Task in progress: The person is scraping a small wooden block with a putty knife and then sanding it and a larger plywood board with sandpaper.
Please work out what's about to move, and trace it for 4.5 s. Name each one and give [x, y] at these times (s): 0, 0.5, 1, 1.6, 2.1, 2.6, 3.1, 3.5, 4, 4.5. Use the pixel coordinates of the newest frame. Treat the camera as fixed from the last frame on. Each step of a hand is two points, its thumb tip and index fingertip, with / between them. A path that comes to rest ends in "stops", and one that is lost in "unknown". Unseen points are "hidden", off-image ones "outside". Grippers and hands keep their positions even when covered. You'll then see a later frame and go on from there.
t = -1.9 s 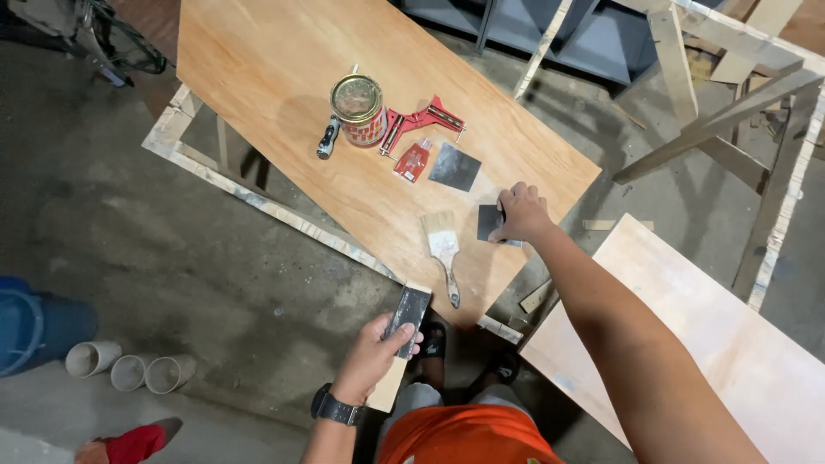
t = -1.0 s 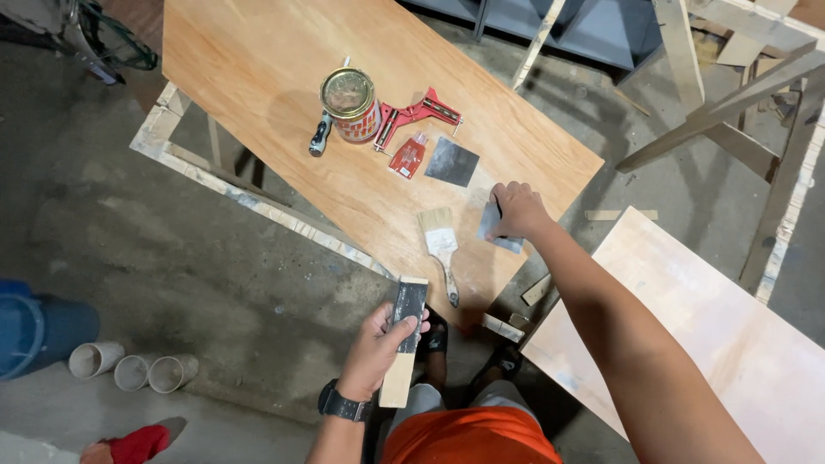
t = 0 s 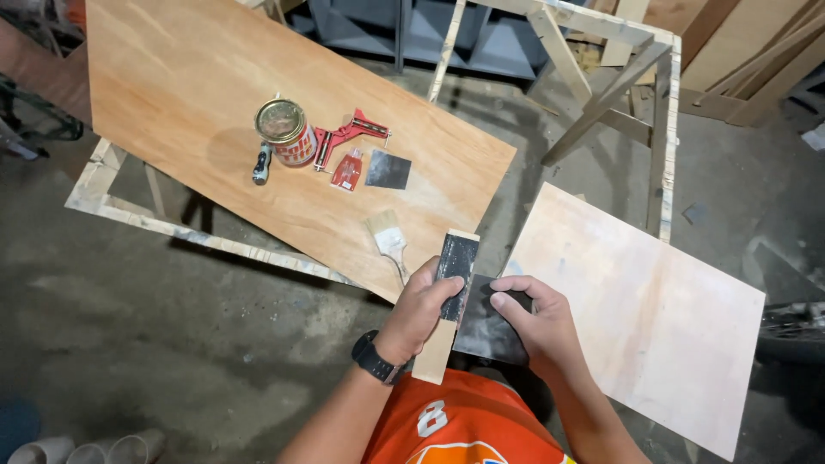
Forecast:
small wooden block with black sandpaper: [446, 307] [436, 308] [437, 306] [438, 309] [431, 304] [437, 319] [444, 325] stops
dark flat metal putty scraper: [492, 320] [477, 319] [472, 322] [481, 325] [486, 278] [521, 266] [536, 271] [542, 279] [535, 272] [537, 271]
left hand: [460, 279]/[465, 276] [457, 279]/[460, 270] [455, 277]/[457, 268] [459, 283]/[455, 286] [440, 268]/[448, 274] [450, 273]/[455, 292] [467, 281]/[469, 299] stops
right hand: [493, 294]/[495, 284] [482, 286]/[484, 280] [479, 293]/[480, 283] [482, 295]/[481, 285] [520, 341]/[489, 257] [531, 282]/[487, 291] [508, 295]/[513, 277] [505, 281]/[515, 265] [505, 275]/[510, 267] [501, 274]/[509, 266]

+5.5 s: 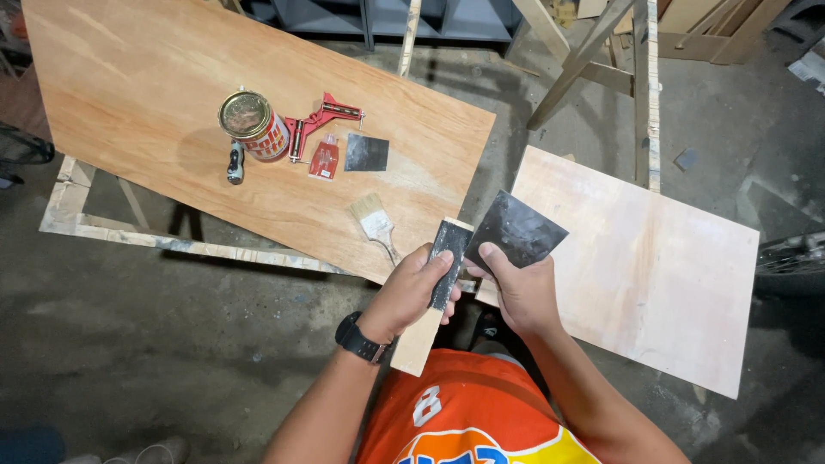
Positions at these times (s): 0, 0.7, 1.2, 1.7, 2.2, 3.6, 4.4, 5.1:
small wooden block with black sandpaper: [433, 296] [438, 293] [454, 287] [450, 285] [447, 282] [441, 285] stops
dark flat metal putty scraper: [514, 236] [516, 245] [500, 265] [507, 249] [507, 240] [485, 249] [485, 248] [495, 236]
left hand: [449, 250]/[454, 267] [449, 247]/[457, 262] [454, 243]/[463, 257] [453, 238]/[464, 253] [449, 236]/[461, 253] stops
right hand: [483, 244]/[488, 236] [483, 255]/[488, 247] [478, 250]/[474, 255] [469, 250]/[471, 249] [464, 253]/[465, 252] [456, 250]/[458, 257] [453, 250]/[459, 260] [461, 245]/[463, 254]

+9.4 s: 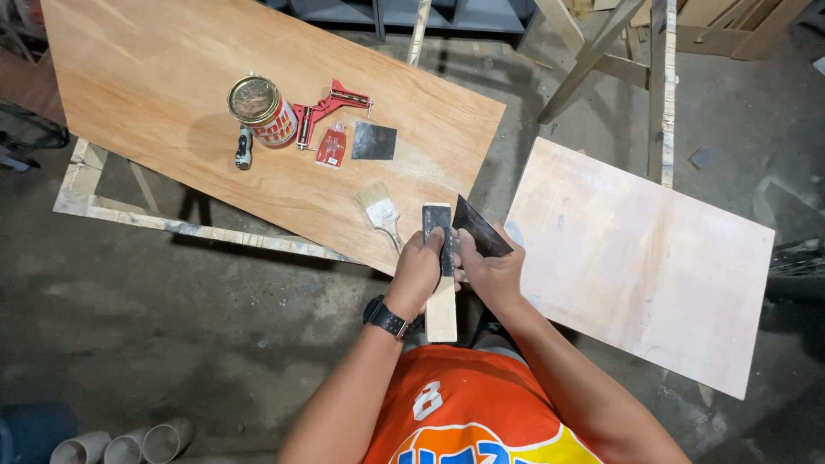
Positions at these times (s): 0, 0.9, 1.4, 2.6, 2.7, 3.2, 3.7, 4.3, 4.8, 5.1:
dark flat metal putty scraper: [480, 229] [486, 225] [494, 222] [497, 220] [493, 221] [501, 231] [487, 255] [507, 237] [518, 224] [516, 221]
left hand: [437, 230]/[451, 240] [443, 225]/[456, 237] [450, 229]/[461, 241] [448, 222]/[458, 237] [447, 224]/[456, 237] [450, 227]/[459, 241] [452, 233]/[461, 248] [451, 228]/[460, 242] [456, 220]/[466, 237] [455, 221]/[462, 237]
right hand: [455, 235]/[455, 248] [456, 232]/[456, 236] [458, 237]/[459, 236] [461, 231]/[458, 234] [463, 232]/[457, 240] [467, 241]/[464, 236] [470, 236]/[466, 238] [475, 243]/[477, 234] [486, 240]/[490, 232] [488, 232]/[494, 225]

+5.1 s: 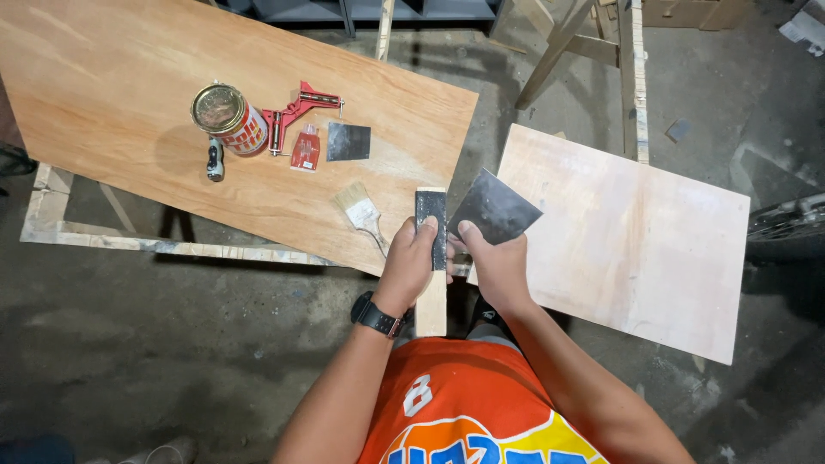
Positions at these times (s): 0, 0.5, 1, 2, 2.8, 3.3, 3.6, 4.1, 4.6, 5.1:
dark flat metal putty scraper: [494, 213] [491, 215] [471, 244] [476, 228] [474, 226] [473, 225] [477, 225] [477, 223] [481, 220] [490, 218]
right hand: [466, 226]/[472, 218] [461, 225]/[468, 220] [447, 236]/[446, 249] [451, 238]/[445, 238] [453, 227]/[444, 244] [452, 231]/[444, 242] [450, 233]/[441, 247] [446, 236]/[440, 238] [449, 231]/[443, 234] [457, 233]/[449, 233]

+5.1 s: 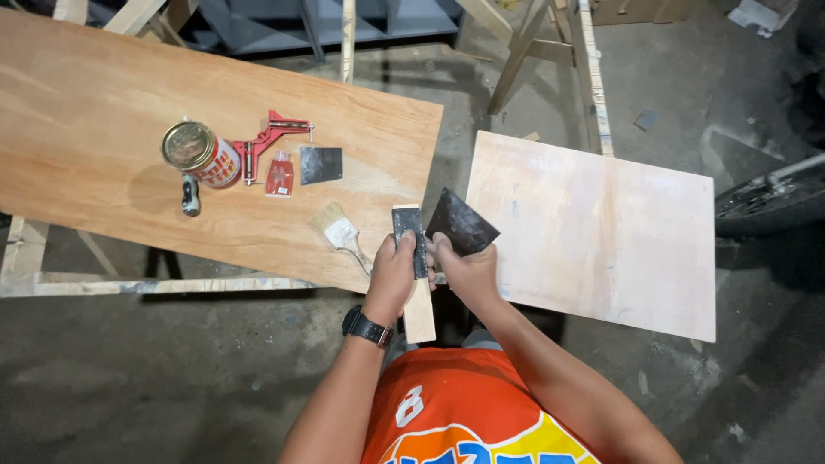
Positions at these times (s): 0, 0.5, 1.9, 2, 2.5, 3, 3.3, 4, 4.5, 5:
small wooden block with black sandpaper: [414, 273] [430, 271] [432, 268] [435, 265] [430, 267] [428, 268] [420, 274] [418, 273] [413, 271] [412, 266]
dark flat metal putty scraper: [460, 226] [484, 226] [486, 231] [491, 230] [488, 234] [468, 251] [455, 238] [452, 243] [464, 221] [465, 216]
left hand: [410, 233]/[424, 247] [427, 228]/[440, 244] [430, 225]/[438, 243] [432, 225]/[439, 241] [424, 226]/[435, 240] [422, 223]/[430, 240] [417, 232]/[429, 246] [408, 233]/[418, 249] [407, 229]/[419, 243] [407, 224]/[419, 238]
right hand: [429, 244]/[422, 244] [449, 239]/[443, 243] [461, 241]/[452, 255] [463, 240]/[453, 250] [451, 242]/[446, 246] [448, 244]/[446, 254] [443, 238]/[440, 256] [434, 246]/[433, 264] [425, 239]/[432, 232] [423, 233]/[436, 222]

